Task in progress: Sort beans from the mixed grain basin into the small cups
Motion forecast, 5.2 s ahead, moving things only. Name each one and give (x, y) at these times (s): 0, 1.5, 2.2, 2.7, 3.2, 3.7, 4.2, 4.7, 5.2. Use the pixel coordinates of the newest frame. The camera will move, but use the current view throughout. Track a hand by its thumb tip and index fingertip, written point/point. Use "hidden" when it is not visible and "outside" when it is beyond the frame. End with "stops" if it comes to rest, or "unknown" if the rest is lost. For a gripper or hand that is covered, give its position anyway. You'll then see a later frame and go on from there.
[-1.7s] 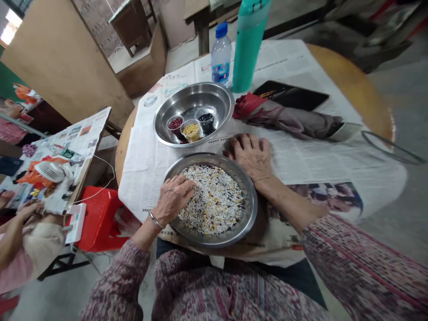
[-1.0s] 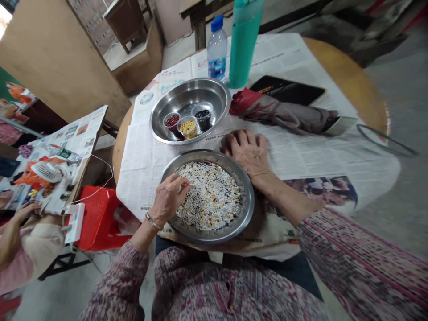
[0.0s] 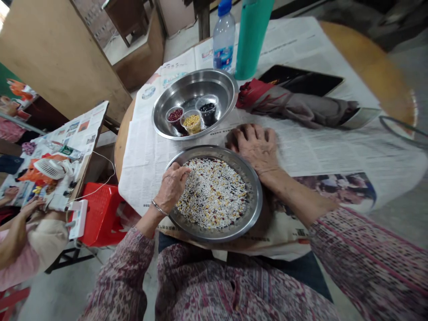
left hand: (186, 174)/(191, 173) (186, 170)/(188, 168) (186, 166)/(190, 169) (194, 165)/(198, 163) (209, 186)/(216, 185) (209, 186)/(211, 186) (167, 108)/(166, 111) unknown

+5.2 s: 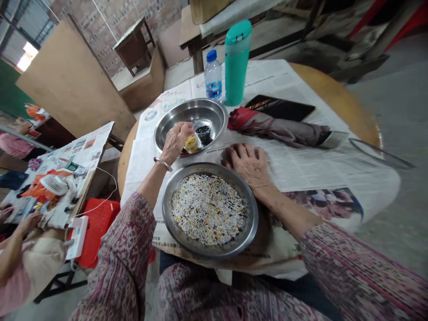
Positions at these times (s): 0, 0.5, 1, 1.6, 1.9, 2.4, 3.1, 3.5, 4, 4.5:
left hand: (186, 123)/(193, 127) (185, 138)/(188, 131) (199, 197)/(203, 194) (196, 192)/(200, 191) (201, 192)/(202, 191) (191, 186)/(194, 187) (168, 148)/(172, 147) (190, 193)/(193, 192) (198, 192)/(200, 191) (182, 191)/(185, 192)

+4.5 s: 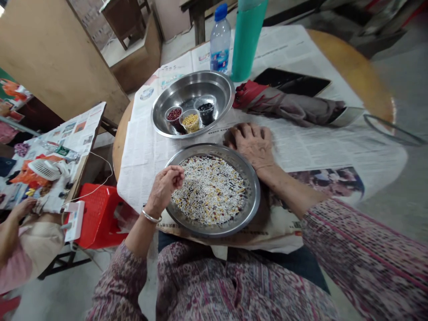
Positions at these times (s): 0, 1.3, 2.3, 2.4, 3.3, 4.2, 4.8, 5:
left hand: (182, 172)/(185, 174) (187, 180)/(187, 184) (191, 185)/(193, 185) (190, 185)/(193, 185) (195, 181)/(195, 183) (198, 182)/(196, 181) (214, 193)/(223, 190) (215, 193)/(224, 189)

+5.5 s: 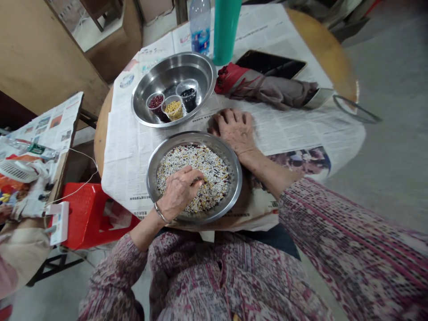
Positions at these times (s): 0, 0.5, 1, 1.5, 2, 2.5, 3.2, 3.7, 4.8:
left hand: (199, 182)/(205, 182) (197, 176)/(198, 177) (204, 184)/(207, 181) (203, 182)/(206, 181) (201, 178)/(200, 179) (184, 170)/(186, 172) (191, 195)/(195, 192) stops

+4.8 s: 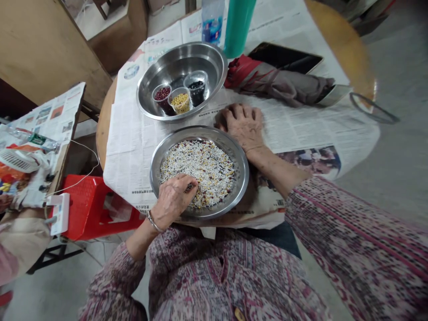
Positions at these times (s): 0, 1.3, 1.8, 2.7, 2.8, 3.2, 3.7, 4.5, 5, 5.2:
left hand: (195, 187)/(197, 188) (199, 198)/(198, 198) (190, 185)/(192, 189) (194, 196)/(196, 199) (194, 196)/(195, 199) (195, 190)/(193, 192) (191, 189)/(190, 190) (192, 191)/(189, 193) (184, 178)/(185, 182) (192, 190)/(190, 192)

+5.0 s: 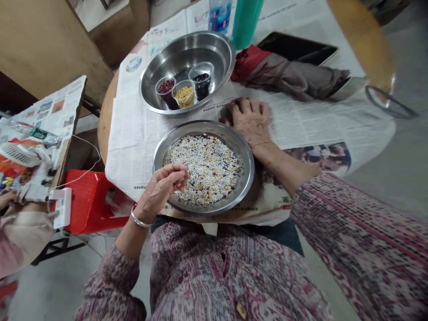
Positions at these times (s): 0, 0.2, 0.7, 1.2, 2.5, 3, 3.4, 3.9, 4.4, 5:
handful of yellow beans: hidden hidden hidden (184, 187) (173, 182) (159, 110) (168, 84) hidden hidden hidden
left hand: (188, 173)/(189, 177) (195, 185)/(193, 187) (195, 187)/(193, 187) (195, 187)/(195, 189) (172, 154)/(170, 167) (150, 94)/(157, 87) (150, 71)/(165, 58) (167, 50)/(187, 62) (165, 49)/(191, 62) (178, 48)/(194, 60)

